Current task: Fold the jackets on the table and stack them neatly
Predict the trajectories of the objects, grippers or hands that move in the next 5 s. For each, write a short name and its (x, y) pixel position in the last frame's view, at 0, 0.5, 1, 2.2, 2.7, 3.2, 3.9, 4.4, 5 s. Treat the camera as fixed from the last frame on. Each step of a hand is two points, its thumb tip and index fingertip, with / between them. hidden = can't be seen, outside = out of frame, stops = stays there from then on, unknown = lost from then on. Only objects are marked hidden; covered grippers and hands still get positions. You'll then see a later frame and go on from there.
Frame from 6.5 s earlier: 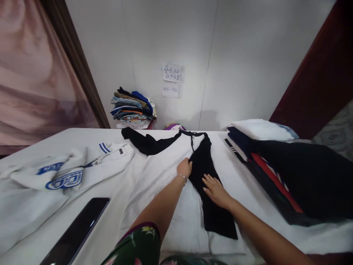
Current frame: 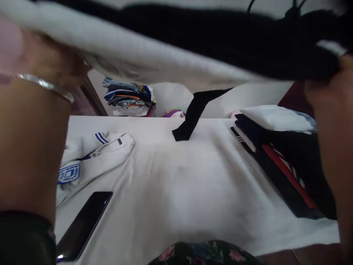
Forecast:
white hoodie with black sleeves and hood: hidden (181, 162) (176, 170) (177, 165) (180, 165) (181, 169) (183, 167) stops

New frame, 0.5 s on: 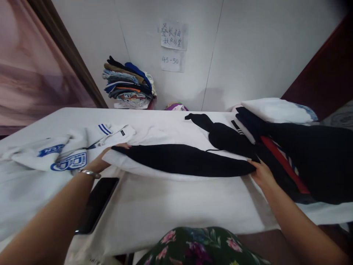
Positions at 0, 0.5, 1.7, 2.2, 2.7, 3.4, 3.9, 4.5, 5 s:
white hoodie with black sleeves and hood: (182, 153) (177, 159) (178, 155) (181, 155) (182, 158) (184, 157) (183, 157) (183, 155) (180, 157)
right hand: (247, 162)/(251, 158) (244, 172)/(249, 160) (258, 160)/(257, 157) (246, 179)/(239, 174) (240, 169)/(236, 169) (198, 184)/(193, 170) (200, 184)/(195, 172) (200, 180)/(196, 167) (202, 134)/(199, 132)

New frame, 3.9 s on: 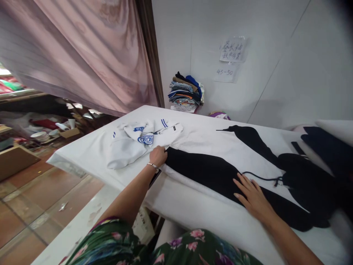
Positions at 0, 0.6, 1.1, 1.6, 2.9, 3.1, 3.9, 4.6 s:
white hoodie with black sleeves and hood: (222, 160) (222, 159) (218, 160) (215, 161) (218, 164) stops
left hand: (166, 152)/(166, 152) (195, 162)/(195, 154) (206, 155)/(205, 149) (206, 156)/(205, 150) (205, 138)/(205, 138) (204, 134)/(209, 132) (197, 125)/(198, 125) (181, 141)/(184, 142)
right hand: (235, 194)/(231, 180) (236, 190)/(233, 176) (247, 145)/(244, 142) (228, 128)/(224, 127) (278, 176)/(278, 170) (254, 164)/(260, 154) (293, 163)/(294, 167) (313, 215)/(317, 216)

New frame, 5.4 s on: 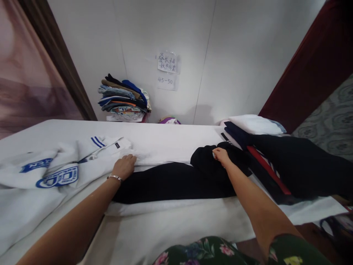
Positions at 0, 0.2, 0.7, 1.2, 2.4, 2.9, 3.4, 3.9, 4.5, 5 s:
white hoodie with black sleeves and hood: (178, 172) (177, 172) (177, 173) (177, 175) (179, 179) (180, 178) (175, 175) (178, 174) (181, 175) (189, 174)
right hand: (213, 151)/(213, 152) (220, 155)/(220, 158) (219, 157)/(218, 155) (208, 153)/(209, 145) (203, 159)/(203, 154) (202, 158)/(203, 153) (233, 156)/(230, 153) (244, 173)/(243, 174) (274, 171)/(272, 166) (230, 187)/(223, 183)

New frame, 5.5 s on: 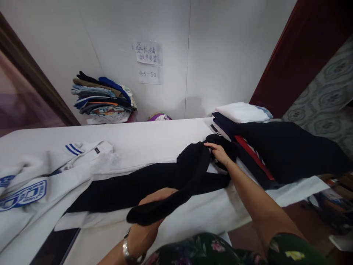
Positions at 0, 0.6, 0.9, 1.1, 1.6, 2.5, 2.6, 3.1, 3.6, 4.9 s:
left hand: (175, 205)/(180, 198) (124, 185)/(123, 173) (123, 155)/(118, 158) (119, 160)/(115, 161) (142, 163)/(142, 163) (147, 176)/(151, 176) (143, 171)/(146, 172) (119, 165)/(115, 164) (105, 172)/(104, 173) (141, 168)/(138, 161)
right hand: (210, 151)/(204, 145) (208, 150)/(205, 151) (202, 147)/(200, 146) (202, 146)/(200, 145) (192, 148)/(188, 147) (184, 167)/(179, 167) (181, 166)/(175, 164) (164, 173)/(163, 164) (162, 172)/(160, 165) (224, 142)/(223, 142)

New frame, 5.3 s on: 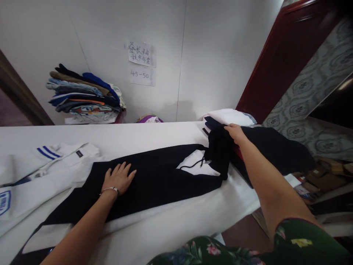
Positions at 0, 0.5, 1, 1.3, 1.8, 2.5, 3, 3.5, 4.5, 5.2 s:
white hoodie with black sleeves and hood: (154, 180) (150, 179) (151, 179) (154, 178) (153, 178) (152, 179) (151, 180) (154, 178) (189, 178) (189, 179)
left hand: (133, 172)/(129, 165) (134, 172)/(130, 165) (135, 170)/(132, 165) (167, 160)/(161, 156) (162, 164)/(158, 161) (174, 168)/(168, 159) (173, 167)/(167, 158) (173, 167)/(168, 158) (194, 179)/(188, 165) (132, 175)/(124, 177)
right hand: (225, 127)/(225, 129) (185, 150)/(184, 146) (196, 163)/(196, 156) (196, 164)/(196, 157) (194, 165)/(195, 158) (182, 159)/(181, 153) (203, 148)/(202, 145) (207, 167)/(202, 164) (193, 173)/(190, 164) (193, 174)/(191, 164)

